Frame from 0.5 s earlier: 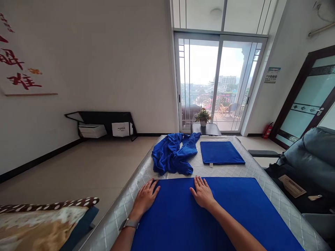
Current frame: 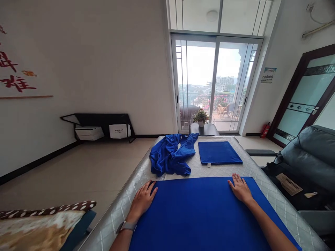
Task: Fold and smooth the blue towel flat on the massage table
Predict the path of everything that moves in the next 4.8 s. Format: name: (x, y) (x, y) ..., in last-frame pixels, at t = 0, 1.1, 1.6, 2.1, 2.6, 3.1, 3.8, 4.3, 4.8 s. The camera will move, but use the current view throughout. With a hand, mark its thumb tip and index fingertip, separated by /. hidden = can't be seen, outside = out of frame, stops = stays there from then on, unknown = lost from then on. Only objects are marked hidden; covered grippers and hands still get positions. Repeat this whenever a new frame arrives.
blue towel: (207, 213) (207, 213) (207, 213) (207, 213) (207, 213) (207, 213) (208, 214) (214, 212) (211, 210)
left hand: (156, 189)/(155, 182) (156, 188)/(154, 181) (156, 188)/(155, 182) (156, 188)/(155, 181) (154, 189)/(155, 182) (155, 189)/(155, 182) (153, 187)/(152, 183) (190, 189)/(190, 186) (291, 242)/(283, 239)
right hand: (229, 182)/(233, 175) (244, 181)/(247, 175) (244, 181)/(248, 175) (223, 181)/(223, 173) (161, 196)/(167, 184) (209, 187)/(212, 178) (250, 179)/(247, 176) (252, 178)/(251, 178) (251, 176)/(252, 176)

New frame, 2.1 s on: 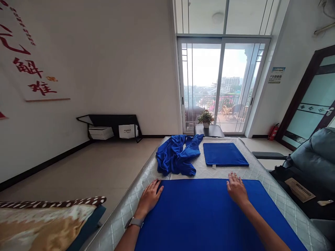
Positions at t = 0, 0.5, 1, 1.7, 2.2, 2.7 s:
left hand: (162, 187)/(161, 180) (160, 188)/(161, 181) (161, 188)/(161, 181) (159, 186)/(159, 182) (195, 189)/(195, 187) outside/(294, 247)
right hand: (228, 183)/(229, 175) (167, 195)/(172, 183) (214, 189)/(217, 179) (257, 182)/(253, 179) (259, 181)/(257, 181) (257, 180)/(259, 180)

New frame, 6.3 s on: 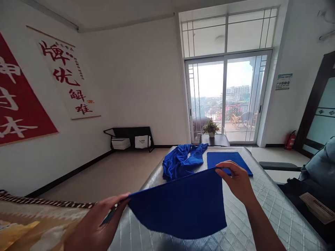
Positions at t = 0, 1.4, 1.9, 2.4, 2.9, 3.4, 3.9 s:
blue towel: (186, 204) (207, 210) (203, 219) (201, 210) (199, 216) (200, 239) (203, 188)
left hand: (130, 200)/(130, 193) (174, 231)/(177, 232) unknown
right hand: (216, 170)/(215, 167) (194, 170)/(190, 166) (239, 237)/(240, 240) (241, 235)/(243, 237) (247, 242)/(246, 233) (253, 218)/(251, 214) (250, 193)/(247, 189)

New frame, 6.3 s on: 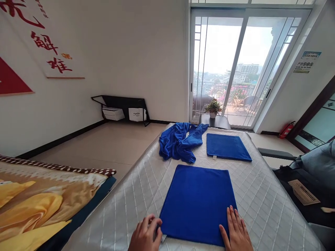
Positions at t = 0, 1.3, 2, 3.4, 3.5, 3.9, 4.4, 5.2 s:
left hand: (160, 225)/(165, 222) (178, 220)/(169, 202) (206, 212)/(200, 192) (183, 186)/(178, 174) (182, 187)/(178, 174) (183, 187)/(177, 176) (226, 188)/(222, 176) (187, 176)/(182, 166)
right hand: (220, 228)/(226, 211) (221, 226)/(226, 210) (220, 195)/(223, 184) (220, 182)/(223, 174) stops

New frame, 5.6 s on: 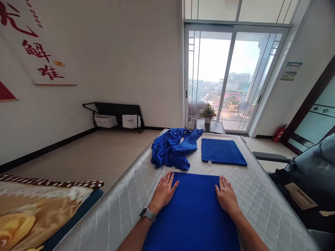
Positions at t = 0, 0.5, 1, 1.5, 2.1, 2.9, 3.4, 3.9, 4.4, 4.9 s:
left hand: (177, 183)/(173, 174) (177, 183)/(174, 173) (177, 183)/(174, 174) (178, 183)/(174, 174) (176, 182)/(172, 173) (168, 177)/(170, 174) stops
right hand: (216, 187)/(220, 178) (216, 187)/(221, 178) (217, 187)/(221, 178) (217, 187)/(221, 178) (217, 187)/(221, 178) (217, 187)/(221, 177) (217, 187)/(221, 178) (217, 187)/(221, 177) (221, 185)/(223, 176) (224, 182)/(223, 175)

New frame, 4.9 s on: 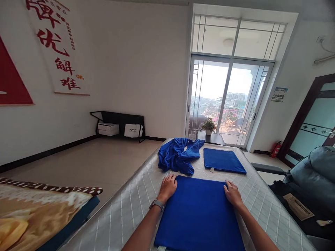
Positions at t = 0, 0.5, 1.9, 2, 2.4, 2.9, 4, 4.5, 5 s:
left hand: (175, 181)/(177, 176) (180, 177)/(181, 178) (179, 175)/(179, 175) (179, 175)/(180, 175) (190, 179)/(190, 176) (214, 192)/(214, 186) (185, 184)/(181, 175) stops
right hand: (225, 186)/(225, 180) (225, 182)/(224, 182) (227, 181)/(224, 179) (227, 181)/(224, 179) (226, 181)/(224, 179) (219, 191)/(218, 183) stops

